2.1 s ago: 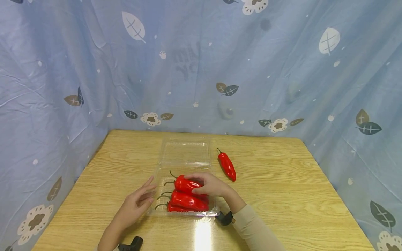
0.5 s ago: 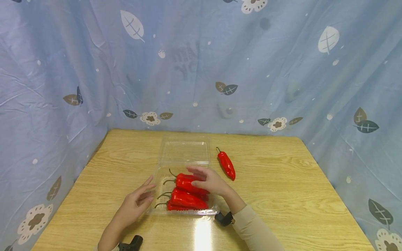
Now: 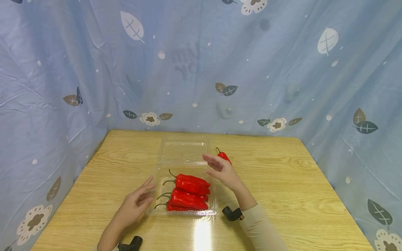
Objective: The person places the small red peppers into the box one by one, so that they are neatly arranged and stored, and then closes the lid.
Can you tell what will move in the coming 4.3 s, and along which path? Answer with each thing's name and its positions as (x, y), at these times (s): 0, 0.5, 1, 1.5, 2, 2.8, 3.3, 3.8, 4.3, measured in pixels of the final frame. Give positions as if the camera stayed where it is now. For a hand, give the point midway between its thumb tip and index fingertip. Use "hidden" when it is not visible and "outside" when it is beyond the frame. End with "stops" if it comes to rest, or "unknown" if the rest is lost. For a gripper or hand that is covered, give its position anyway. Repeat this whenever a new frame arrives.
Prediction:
small red pepper: (225, 160) (225, 160) (225, 160) (226, 165) (227, 165) (228, 160) (223, 158) (214, 160) (203, 163)
right hand: (205, 164) (223, 158) (228, 159) (226, 162) (227, 164) (229, 159) (223, 157) (214, 160) (204, 163)

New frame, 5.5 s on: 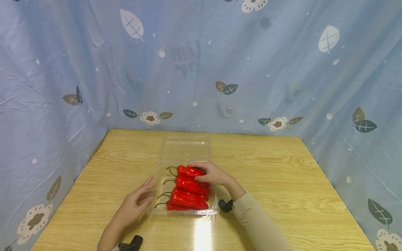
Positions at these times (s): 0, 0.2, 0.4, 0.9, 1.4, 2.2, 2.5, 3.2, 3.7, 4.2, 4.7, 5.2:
right hand: (192, 173) (191, 174) (191, 174) (192, 172) (197, 166) (212, 157) (215, 156) (214, 152) (215, 152) (213, 152) stops

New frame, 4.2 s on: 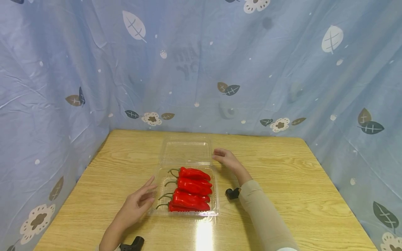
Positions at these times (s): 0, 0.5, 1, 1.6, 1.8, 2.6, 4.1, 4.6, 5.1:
clear plastic hinged box lid: (187, 151) (187, 151) (187, 149) (187, 146) (187, 144) (186, 140) (185, 145) (185, 147) (185, 153)
right hand: (214, 153) (213, 153) (213, 151) (214, 148) (214, 147) (215, 145) (217, 155) (218, 160) (220, 168)

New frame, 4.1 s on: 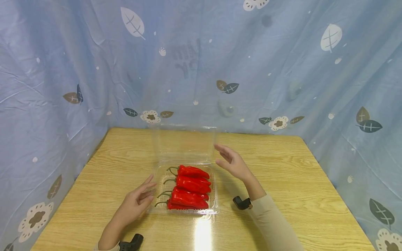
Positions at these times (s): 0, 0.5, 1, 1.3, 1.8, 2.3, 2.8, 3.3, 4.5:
clear plastic hinged box lid: (185, 143) (185, 145) (184, 151) (184, 157) (183, 172) (183, 180) (183, 184) (183, 184) hidden
left hand: (156, 192) (156, 191) (156, 191) (156, 191) (155, 191) (155, 191) (152, 189) (146, 184) unknown
right hand: (216, 154) (217, 159) (219, 166) (219, 170) (219, 175) (218, 179) (217, 183) (217, 188) unknown

